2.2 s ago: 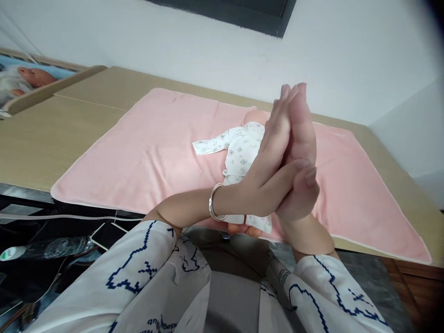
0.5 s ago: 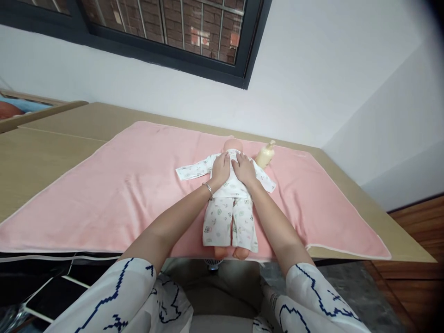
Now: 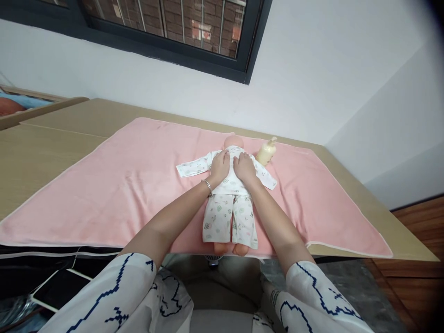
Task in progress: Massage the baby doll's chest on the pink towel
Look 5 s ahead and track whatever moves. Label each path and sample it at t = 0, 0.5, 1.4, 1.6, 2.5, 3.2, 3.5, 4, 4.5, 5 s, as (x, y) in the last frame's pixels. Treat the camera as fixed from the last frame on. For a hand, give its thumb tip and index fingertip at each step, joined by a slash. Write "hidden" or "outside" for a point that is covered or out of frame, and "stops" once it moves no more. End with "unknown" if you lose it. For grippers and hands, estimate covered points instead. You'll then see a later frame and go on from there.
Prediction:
left hand: (227, 153)/(230, 151) (226, 156)/(230, 151) (229, 156)/(228, 151) (230, 156)/(230, 154) (229, 157)/(230, 158) (230, 157)/(230, 155) (230, 157)/(229, 155) (232, 160)/(231, 158) (232, 160)/(231, 161) (232, 158)/(228, 153)
right hand: (235, 157)/(238, 153) (236, 156)/(237, 153) (234, 157)/(238, 155) (234, 158)/(235, 160) (237, 155)/(238, 156) (240, 155)/(239, 160) (241, 156)/(239, 159) (240, 158)/(238, 160) (240, 156)/(237, 156) (238, 159)/(237, 162)

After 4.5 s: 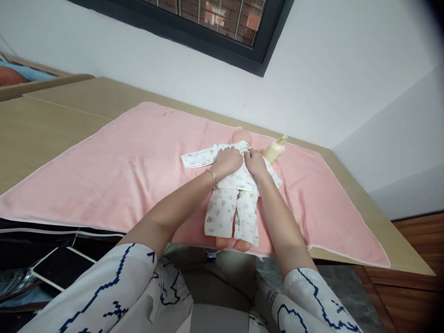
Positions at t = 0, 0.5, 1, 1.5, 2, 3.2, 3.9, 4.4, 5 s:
left hand: (239, 155)/(237, 156) (239, 153)/(235, 147) (241, 152)/(236, 152) (241, 153)/(236, 153) (239, 153)/(236, 146) (236, 151)/(235, 151) (237, 152)/(237, 147) (241, 156)/(238, 151) (239, 153)/(235, 153)

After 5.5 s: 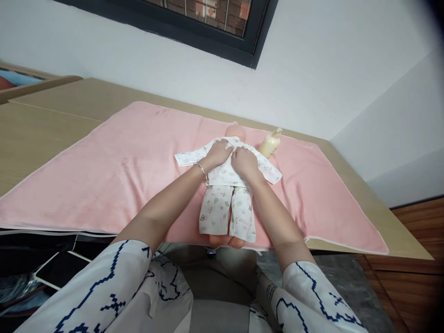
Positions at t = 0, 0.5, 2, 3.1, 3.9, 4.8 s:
left hand: (232, 147)/(231, 147) (230, 149)/(228, 145) (231, 148)/(230, 142) (254, 129)/(263, 135) (233, 123)/(251, 127) (302, 193)/(319, 152)
right hand: (235, 151)/(235, 153) (239, 150)/(237, 154) (236, 151)/(233, 144) (271, 142)/(263, 135) (252, 134)/(251, 117) unknown

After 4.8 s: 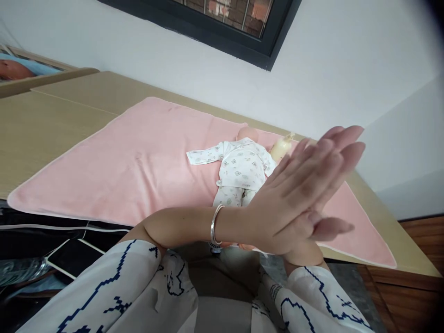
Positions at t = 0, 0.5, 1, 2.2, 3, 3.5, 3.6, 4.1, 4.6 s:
left hand: (336, 201)/(351, 161) (270, 144)/(302, 70) (298, 163)/(293, 137) (241, 145)/(244, 143) (238, 143)/(243, 142) (242, 149)/(240, 142) (243, 149)/(241, 142) (243, 152)/(247, 148) (244, 154)/(245, 155)

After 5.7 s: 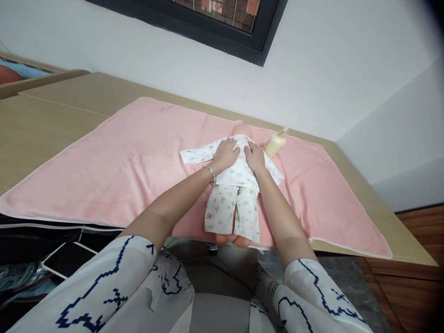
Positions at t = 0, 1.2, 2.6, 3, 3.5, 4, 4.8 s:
left hand: (238, 147)/(240, 142) (237, 148)/(240, 145) (237, 148)/(236, 151) (237, 147)/(236, 142) (239, 150)/(236, 149) (238, 147)/(234, 142) (235, 148)/(237, 143)
right hand: (246, 146)/(246, 141) (243, 147)/(242, 149) (246, 147)/(246, 141) (243, 148)/(244, 151) (244, 148)/(243, 144) (243, 147)/(241, 151) (244, 147)/(243, 138)

